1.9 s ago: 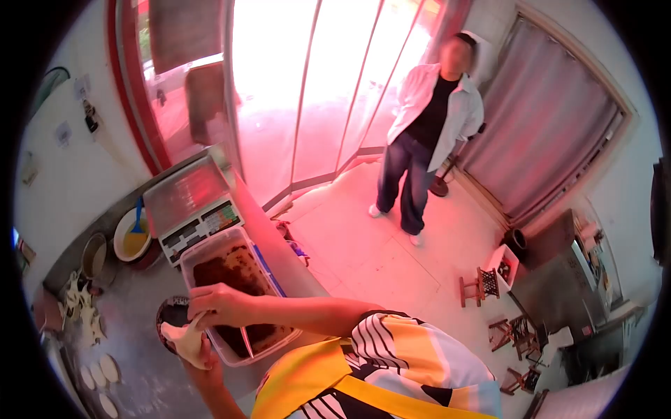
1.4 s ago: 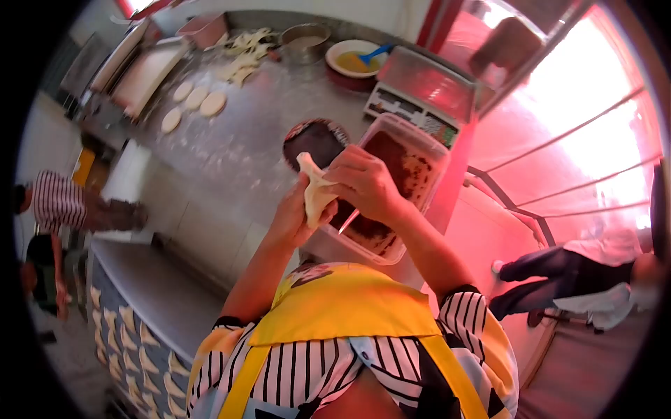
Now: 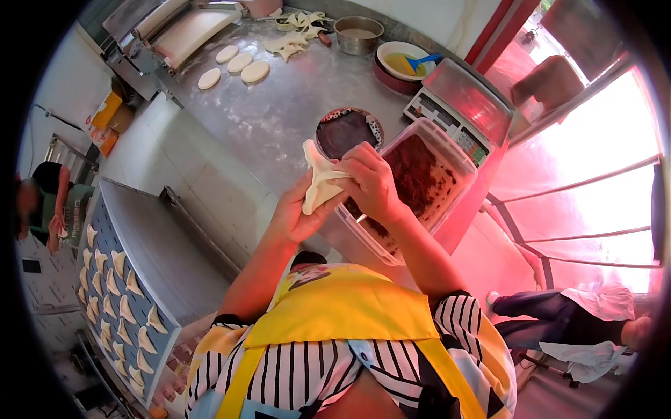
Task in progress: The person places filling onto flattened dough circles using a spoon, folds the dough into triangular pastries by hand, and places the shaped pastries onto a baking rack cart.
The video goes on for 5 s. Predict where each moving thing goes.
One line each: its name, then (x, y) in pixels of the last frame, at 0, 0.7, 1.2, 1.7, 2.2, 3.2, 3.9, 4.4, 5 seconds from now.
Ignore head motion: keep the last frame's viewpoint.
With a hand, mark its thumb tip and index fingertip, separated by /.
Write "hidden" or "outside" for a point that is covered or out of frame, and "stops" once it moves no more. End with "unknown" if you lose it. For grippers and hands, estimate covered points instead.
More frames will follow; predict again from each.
triangular filled pastry: (321, 177) (316, 170) (318, 175) (325, 183) (321, 175) (309, 182) (258, 230) (214, 250) (102, 240)
left hand: (306, 170)/(330, 164) (298, 162)/(320, 153) (299, 163)/(323, 157) (315, 166)/(336, 163) (309, 164)/(329, 158) (296, 172)/(315, 168) (240, 227)/(254, 215) (223, 259)/(216, 240) (103, 233)/(105, 230)
right hand: (335, 179)/(337, 169) (352, 166)/(352, 153) (336, 173)/(335, 158) (336, 181)/(328, 168) (335, 172)/(338, 162) (333, 187)/(324, 170) (282, 234)/(274, 208) (230, 250)/(215, 240) (179, 221)/(175, 212)

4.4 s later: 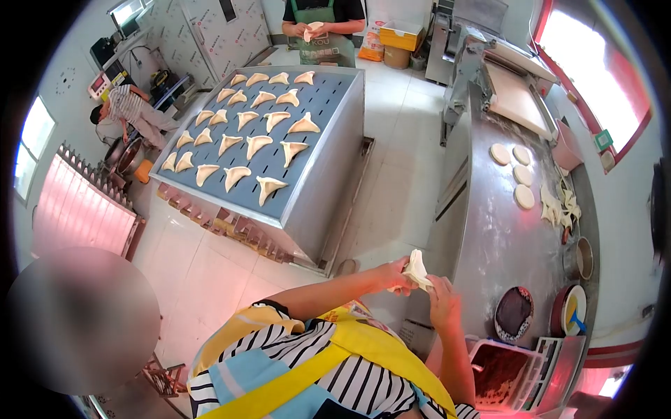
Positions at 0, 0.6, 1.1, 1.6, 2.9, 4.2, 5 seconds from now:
triangular filled pastry: (417, 271) (322, 100) hidden hidden hidden hidden hidden
dough circle / pastry: (524, 196) (524, 196) (524, 196) (524, 196) (527, 199) (544, 263) (553, 232)
left hand: (416, 285)/(419, 264) (330, 100)/(333, 101) (360, 102)/(360, 96) unknown
right hand: (428, 290)/(432, 273) (406, 206)/(409, 197) (417, 211)/(422, 208) unknown

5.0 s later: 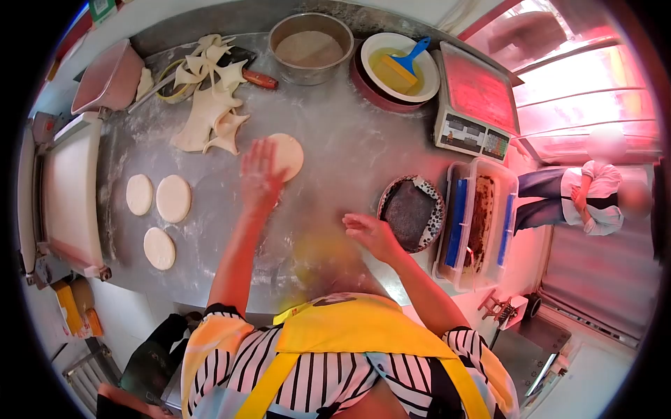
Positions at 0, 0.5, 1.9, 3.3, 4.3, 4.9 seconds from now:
dough circle / pastry: (280, 157) (300, 153) (340, 242) (419, 218) (414, 278) (461, 249)
metal spoon: (472, 266) (472, 266) (472, 266) (472, 266) (472, 266) (489, 256)
left hand: (287, 168)/(267, 140) (322, 184)/(313, 144) (320, 230)/(322, 224) (357, 223)/(355, 213) (374, 277)/(398, 258) (430, 259)/(467, 233)
right hand: (348, 234)/(347, 218) (354, 242)/(353, 232) (358, 230)/(348, 223) (411, 212)/(397, 213) (419, 293)/(419, 287) (493, 263)/(493, 264)

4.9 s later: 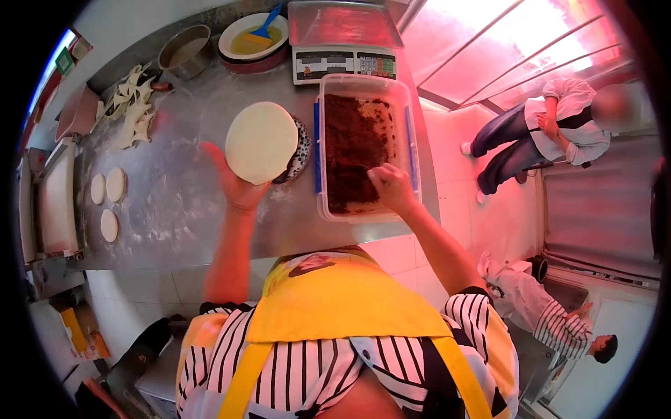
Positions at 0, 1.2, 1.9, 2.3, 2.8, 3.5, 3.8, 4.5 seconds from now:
dough circle / pastry: (261, 142) (290, 145) (299, 135) (379, 139) (373, 146) (296, 151) (279, 161) (240, 152)
metal spoon: (365, 168) (372, 158) (390, 150) (422, 141) (415, 151) (335, 197) stops
left hand: (203, 149)/(253, 122) (244, 139)/(281, 125) (258, 122)/(291, 116) (338, 112)/(381, 115) (329, 121)/(379, 121) (254, 140)/(287, 124) (230, 156)/(262, 136) (247, 193)/(208, 150)
right hand: (372, 175)/(377, 178) (378, 158)/(373, 155) (405, 155)/(398, 151) (409, 161)/(406, 148) (423, 158)/(416, 153) (354, 200)/(366, 151) (285, 196)/(290, 138) (250, 188)/(251, 119)

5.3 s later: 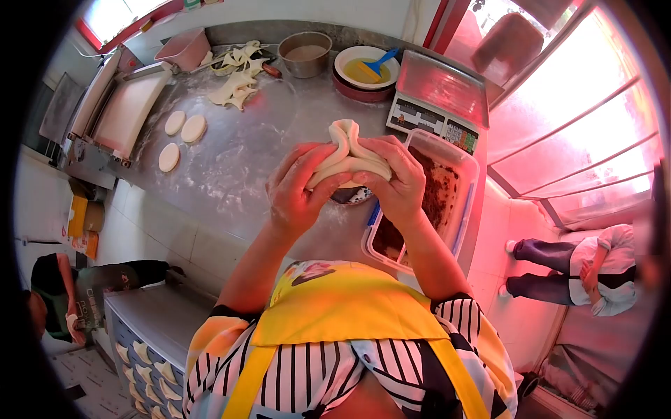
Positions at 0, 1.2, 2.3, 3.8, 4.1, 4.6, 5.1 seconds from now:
dough circle / pastry: (347, 157) (317, 158) (320, 178) (311, 183) (302, 182) (299, 184) (293, 188)
left hand: (341, 171)/(330, 146) (314, 176)/(300, 134) (301, 165)/(333, 169) (297, 166)/(324, 176) (285, 165)/(319, 172) (275, 167)/(308, 171) (269, 173)/(301, 176)
right hand: (352, 175)/(362, 142) (332, 167)/(334, 143) (338, 183)/(335, 165) (317, 188)/(321, 173) (319, 186)/(322, 172) (327, 191)/(329, 177) (334, 192)/(333, 172)

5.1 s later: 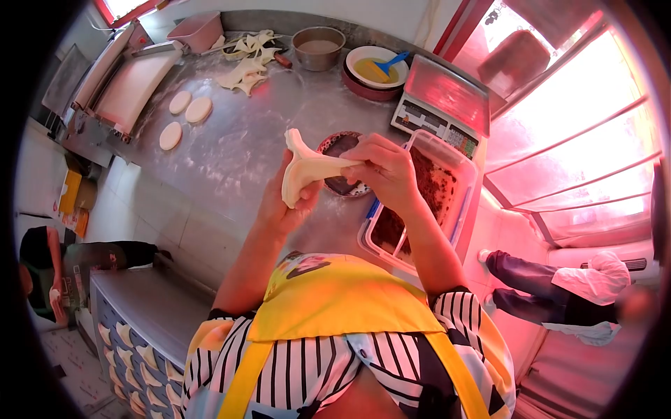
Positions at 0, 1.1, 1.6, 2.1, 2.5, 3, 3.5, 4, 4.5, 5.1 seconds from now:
dough circle / pastry: (306, 167) (321, 179) (310, 188) (293, 219) (268, 223) (223, 243) (189, 253) (168, 272) (192, 303) (207, 313)
left hand: (283, 151)/(315, 156) (301, 170)/(330, 158) (290, 182)/(317, 166) (275, 214)/(295, 197) (236, 231)/(261, 204) (213, 235)/(229, 218) (178, 251)/(189, 237) (152, 275)/(162, 262) (173, 305)/(186, 289) (186, 316)/(199, 303)
right hand: (347, 173)/(348, 153) (345, 181)/(347, 172) (345, 189)/(346, 178) (333, 210)/(328, 194) (285, 232)/(289, 212) (237, 244)/(233, 235) (208, 243)/(202, 234) (186, 258)/(178, 252) (168, 282)/(165, 270) (187, 289)/(186, 292)

